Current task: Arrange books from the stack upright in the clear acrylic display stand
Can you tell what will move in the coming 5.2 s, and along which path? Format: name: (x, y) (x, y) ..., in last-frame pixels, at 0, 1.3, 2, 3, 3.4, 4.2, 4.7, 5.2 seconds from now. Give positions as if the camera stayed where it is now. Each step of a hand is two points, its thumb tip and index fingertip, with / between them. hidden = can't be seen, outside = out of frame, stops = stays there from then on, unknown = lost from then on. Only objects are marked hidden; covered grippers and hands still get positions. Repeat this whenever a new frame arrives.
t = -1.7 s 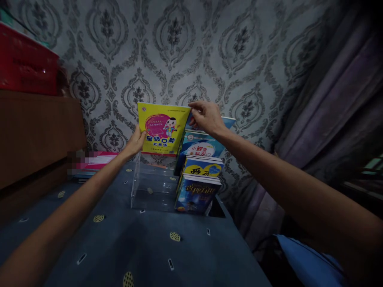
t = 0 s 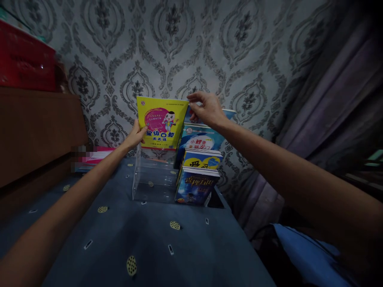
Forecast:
pink picture puzzle book: (99, 154) (99, 154) (99, 154) (99, 156) (100, 157) (96, 173) (101, 200) (100, 200)
left hand: (150, 125)/(146, 123) (151, 122)/(148, 120) (151, 122)/(147, 119) (109, 168)/(105, 159) (110, 167)/(106, 162) (103, 185)/(106, 186) (111, 198)/(108, 198) (102, 186)/(102, 180)
right hand: (186, 104)/(184, 98) (188, 107)/(186, 102) (192, 107)/(187, 102) (146, 228)/(139, 228) stops

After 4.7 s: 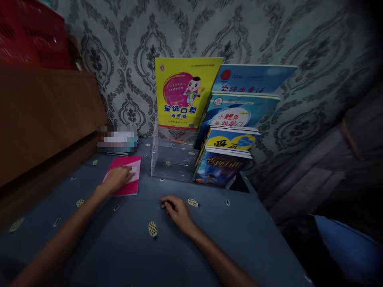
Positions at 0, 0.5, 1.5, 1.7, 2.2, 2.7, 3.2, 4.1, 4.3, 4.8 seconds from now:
pink picture puzzle book: (124, 175) (124, 175) (136, 220) (151, 234) (186, 232) (188, 234) (188, 235) (185, 233) (175, 231) (166, 218)
left hand: (133, 173)/(130, 174) (125, 163)/(124, 158) (137, 202)/(135, 188) (153, 213)/(151, 196) (181, 205)/(183, 193) (177, 201)/(179, 193) (177, 202)/(179, 193) (175, 201)/(178, 193) (177, 197)/(180, 191) (199, 240)/(193, 223)
right hand: (165, 202)/(158, 202) (165, 203)/(158, 201) (191, 212)/(183, 211) (193, 212)/(185, 211) (193, 213)/(183, 209) (182, 211)/(178, 196) (192, 213)/(194, 197) (205, 204)/(199, 197) (207, 203)/(202, 199) (206, 210)/(206, 221)

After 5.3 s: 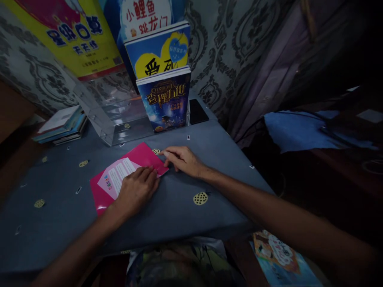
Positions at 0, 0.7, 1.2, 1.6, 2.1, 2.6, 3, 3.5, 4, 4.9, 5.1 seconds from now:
pink picture puzzle book: (127, 177) (128, 175) (125, 177) (125, 182) (142, 174) (144, 165) (141, 166) (142, 163) (142, 163) (139, 166) (139, 173)
left hand: (158, 177)/(157, 173) (156, 175)/(156, 173) (156, 178)/(156, 173) (125, 170)/(127, 159) (133, 167)/(128, 166) (147, 177)/(145, 173) (161, 195)/(162, 183) (160, 191)/(162, 185) (158, 189)/(162, 185) (147, 197)/(145, 176) (142, 219)/(141, 186)
right hand: (163, 153)/(162, 161) (163, 151)/(162, 161) (162, 166)/(162, 172) (157, 174)/(158, 173) (157, 152)/(155, 147) (158, 148)/(154, 141) (158, 148)/(153, 143) (163, 169)/(155, 170) (164, 169)/(156, 172) (169, 197)/(161, 195) (167, 213)/(161, 206)

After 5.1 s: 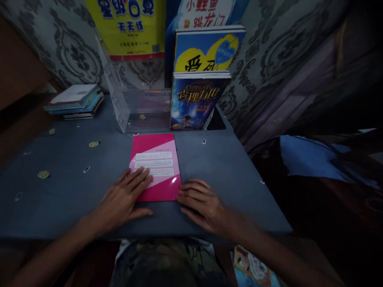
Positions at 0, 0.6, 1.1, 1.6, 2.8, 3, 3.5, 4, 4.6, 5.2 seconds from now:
pink picture puzzle book: (154, 165) (153, 195) (151, 174) (157, 142) (159, 168) stops
left hand: (151, 210)/(154, 178) (131, 232)/(152, 222) (128, 183)/(138, 164) (132, 137)/(136, 133) (137, 146)/(141, 136) (137, 146)/(140, 135) (137, 147)/(141, 137) (138, 146)/(142, 139) stops
right hand: (181, 209)/(174, 201) (193, 242)/(177, 237) (195, 189)/(182, 178) (180, 139)/(181, 148) (149, 153)/(143, 151) (141, 151)/(136, 144) (169, 146)/(163, 139) (176, 137)/(170, 134) (180, 142)/(172, 139) (179, 154)/(172, 148)

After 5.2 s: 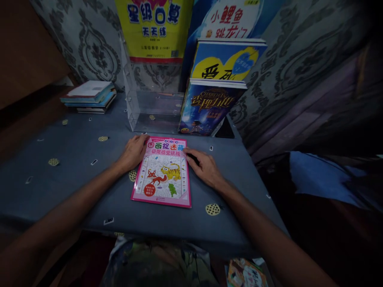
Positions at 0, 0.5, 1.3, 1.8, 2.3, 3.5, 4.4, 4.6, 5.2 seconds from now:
left hand: (145, 145)/(150, 139) (145, 145)/(150, 139) (154, 146)/(161, 142) (168, 154)/(176, 149) (188, 211)/(196, 194) (189, 159)/(183, 148) (187, 150)/(180, 155) (187, 151)/(180, 155) (154, 201)/(175, 179)
right hand: (186, 158)/(180, 151) (186, 159)/(179, 152) (187, 157)/(179, 152) (191, 155)/(182, 149) (192, 154)/(182, 147) (197, 151)/(189, 142) (205, 145)/(199, 134) (203, 147)/(197, 135) (192, 152)/(185, 143)

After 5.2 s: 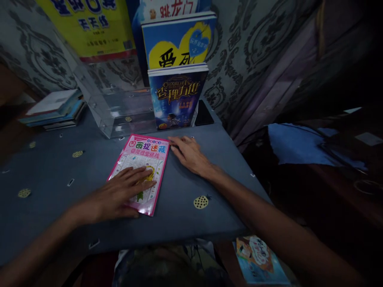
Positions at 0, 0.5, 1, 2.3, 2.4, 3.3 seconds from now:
pink picture puzzle book: (141, 171) (139, 163) (140, 162) (138, 162) (138, 163) (137, 165)
left hand: (140, 210)/(156, 182) (153, 195)/(160, 181) (154, 194)/(158, 184) (152, 192)/(159, 186) (152, 191)/(158, 186) (137, 170)/(137, 154)
right hand: (171, 148)/(164, 140) (159, 142)/(154, 137) (164, 161)/(157, 158) (170, 200)/(157, 197) (172, 203)/(158, 199) (161, 200)/(149, 190)

